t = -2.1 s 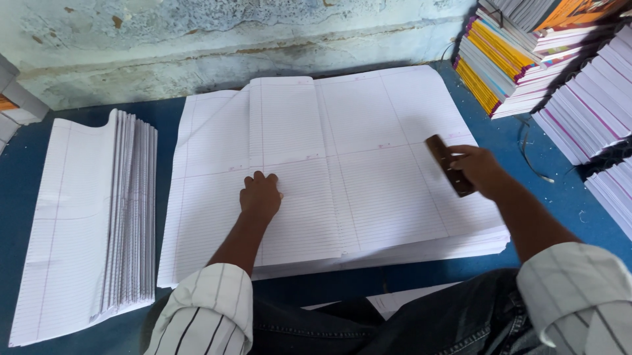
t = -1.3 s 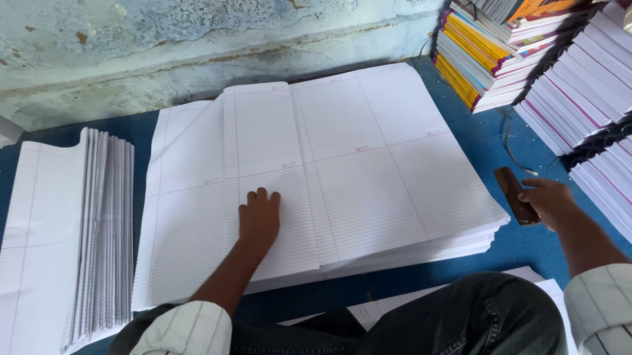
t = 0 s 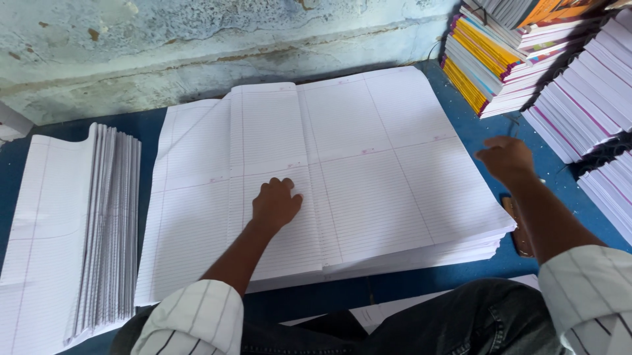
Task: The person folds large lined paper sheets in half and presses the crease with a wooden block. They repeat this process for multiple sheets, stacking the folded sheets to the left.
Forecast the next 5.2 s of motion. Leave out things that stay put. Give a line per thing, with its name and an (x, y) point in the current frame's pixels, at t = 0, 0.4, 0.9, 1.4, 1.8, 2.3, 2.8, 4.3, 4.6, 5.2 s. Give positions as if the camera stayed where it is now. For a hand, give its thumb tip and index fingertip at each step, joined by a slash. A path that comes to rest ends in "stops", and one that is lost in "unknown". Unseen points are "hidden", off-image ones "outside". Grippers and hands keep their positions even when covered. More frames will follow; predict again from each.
folded bunch of lined paper sheets: (275, 177) (275, 177) (275, 177) (271, 178) (274, 176) (274, 171) (265, 173) (38, 193) (14, 214) (22, 234)
left hand: (301, 197)/(288, 187) (259, 200)/(239, 190) (251, 203)/(232, 211) (248, 204)/(236, 214) (249, 201)/(237, 212) (249, 194)/(238, 207) (244, 195)/(227, 188) (7, 231)/outside outside outside
right hand: (474, 155)/(486, 146) (393, 159)/(400, 147) (327, 191)/(336, 179) (302, 199)/(320, 186) (299, 190)/(305, 188) (304, 185)/(308, 184) (286, 190)/(298, 180) (59, 243)/(86, 206) (32, 265)/(61, 222) (36, 290)/(61, 252)

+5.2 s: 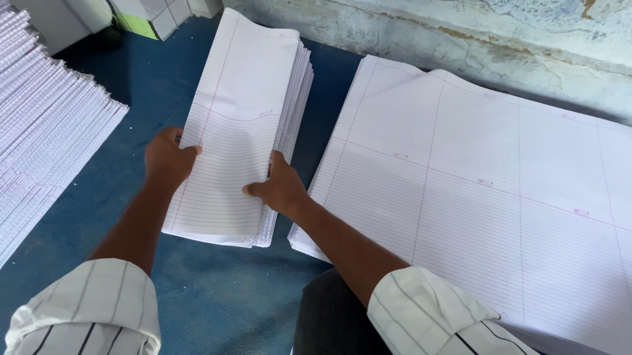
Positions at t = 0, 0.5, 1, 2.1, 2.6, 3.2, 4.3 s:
folded bunch of lined paper sheets: (235, 126) (234, 132) (234, 139) (236, 131) stops
left hand: (199, 149)/(187, 139) (201, 159)/(180, 146) (208, 166)/(189, 144) (218, 143)/(208, 113) (322, 147)/(316, 121) (404, 230)/(396, 208) (473, 260)/(481, 246)
right hand: (241, 188)/(262, 162) (241, 193)/(274, 157) (228, 201)/(266, 158) (282, 164)/(306, 143) (369, 167)/(383, 168) (461, 220)/(467, 213) (583, 284)/(583, 263)

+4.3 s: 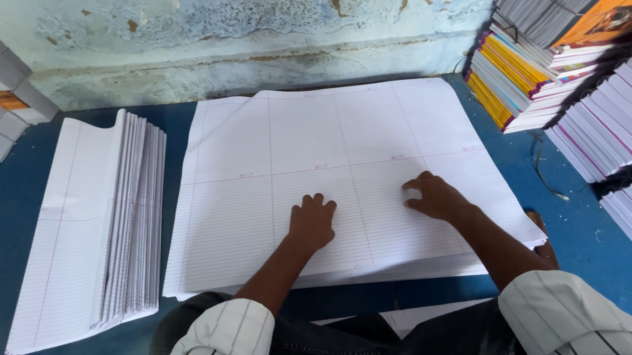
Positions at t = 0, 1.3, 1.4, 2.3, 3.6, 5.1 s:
left hand: (321, 228)/(327, 213) (439, 264)/(430, 234) (441, 263)/(432, 234) (441, 262)/(432, 229) (448, 246)/(433, 236) (478, 186)/(460, 184)
right hand: (407, 205)/(405, 189) (507, 211)/(526, 209) (508, 215)/(528, 210) (516, 223)/(527, 223) (524, 221)/(524, 227) (525, 232)/(533, 246)

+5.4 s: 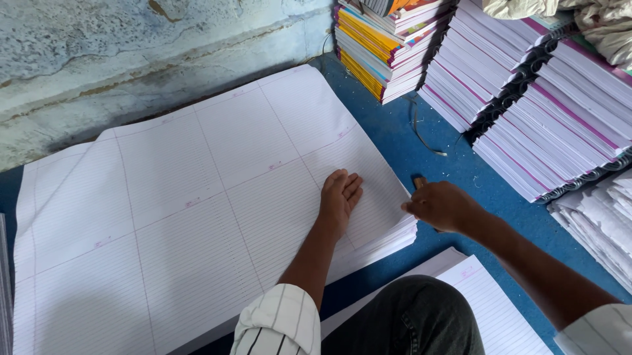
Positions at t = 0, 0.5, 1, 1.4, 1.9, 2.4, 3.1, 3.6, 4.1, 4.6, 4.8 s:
left hand: (344, 171)/(343, 171) (325, 162)/(331, 165) (344, 158)/(362, 170) (324, 157)/(339, 161) (311, 158)/(327, 161) (304, 152)/(318, 158) (347, 145)/(319, 149) (343, 146)/(317, 149) (342, 148)/(321, 148) (348, 156)/(319, 139) (351, 156)/(314, 141)
right hand: (406, 206)/(413, 210) (406, 223)/(407, 220) (404, 195)/(415, 212) (388, 217)/(401, 225) (403, 225)/(403, 220) (407, 230)/(405, 228) stops

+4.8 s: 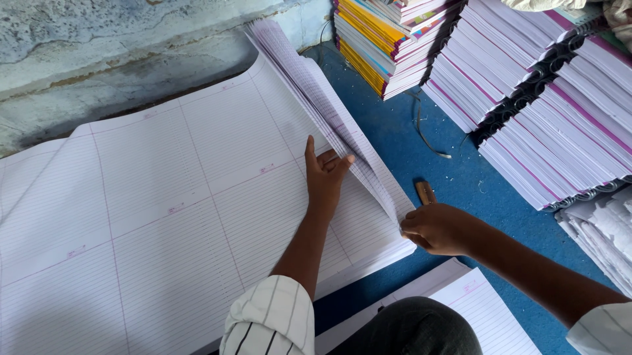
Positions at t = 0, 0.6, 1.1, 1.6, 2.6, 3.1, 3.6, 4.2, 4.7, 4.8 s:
left hand: (352, 159)/(311, 140) (350, 160)/(318, 140) (350, 154)/(340, 152) (353, 157)/(340, 151) (349, 158)/(344, 150) (350, 170)/(315, 134) (350, 156)/(343, 151) (349, 159)/(348, 157) (345, 159)/(346, 164) (342, 159)/(343, 165)

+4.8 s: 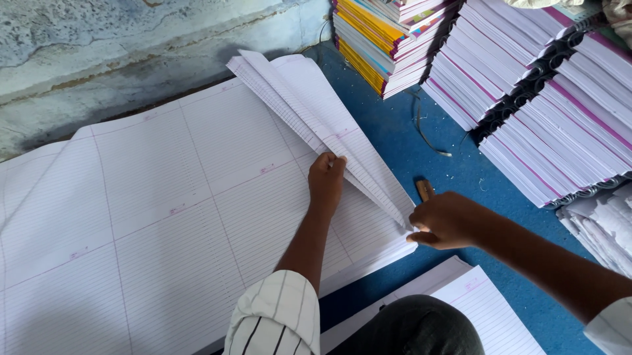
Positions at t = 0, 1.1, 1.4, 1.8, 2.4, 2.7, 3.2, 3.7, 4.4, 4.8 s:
left hand: (344, 159)/(345, 165) (346, 156)/(344, 154) (345, 153)/(317, 137) (345, 153)/(321, 140) (348, 160)/(333, 148) (347, 160)/(335, 148) (348, 162)/(336, 150) (347, 158)/(336, 150) (326, 144)/(330, 147) (299, 131)/(304, 146)
right hand: (410, 241)/(414, 234) (346, 127)/(350, 140) (355, 120)/(356, 137) (364, 138)/(366, 141) (363, 142)/(366, 141) (362, 143)/(366, 142) (363, 140)/(366, 139) (368, 143)/(374, 145) (349, 132)/(359, 135) (301, 142)/(317, 144)

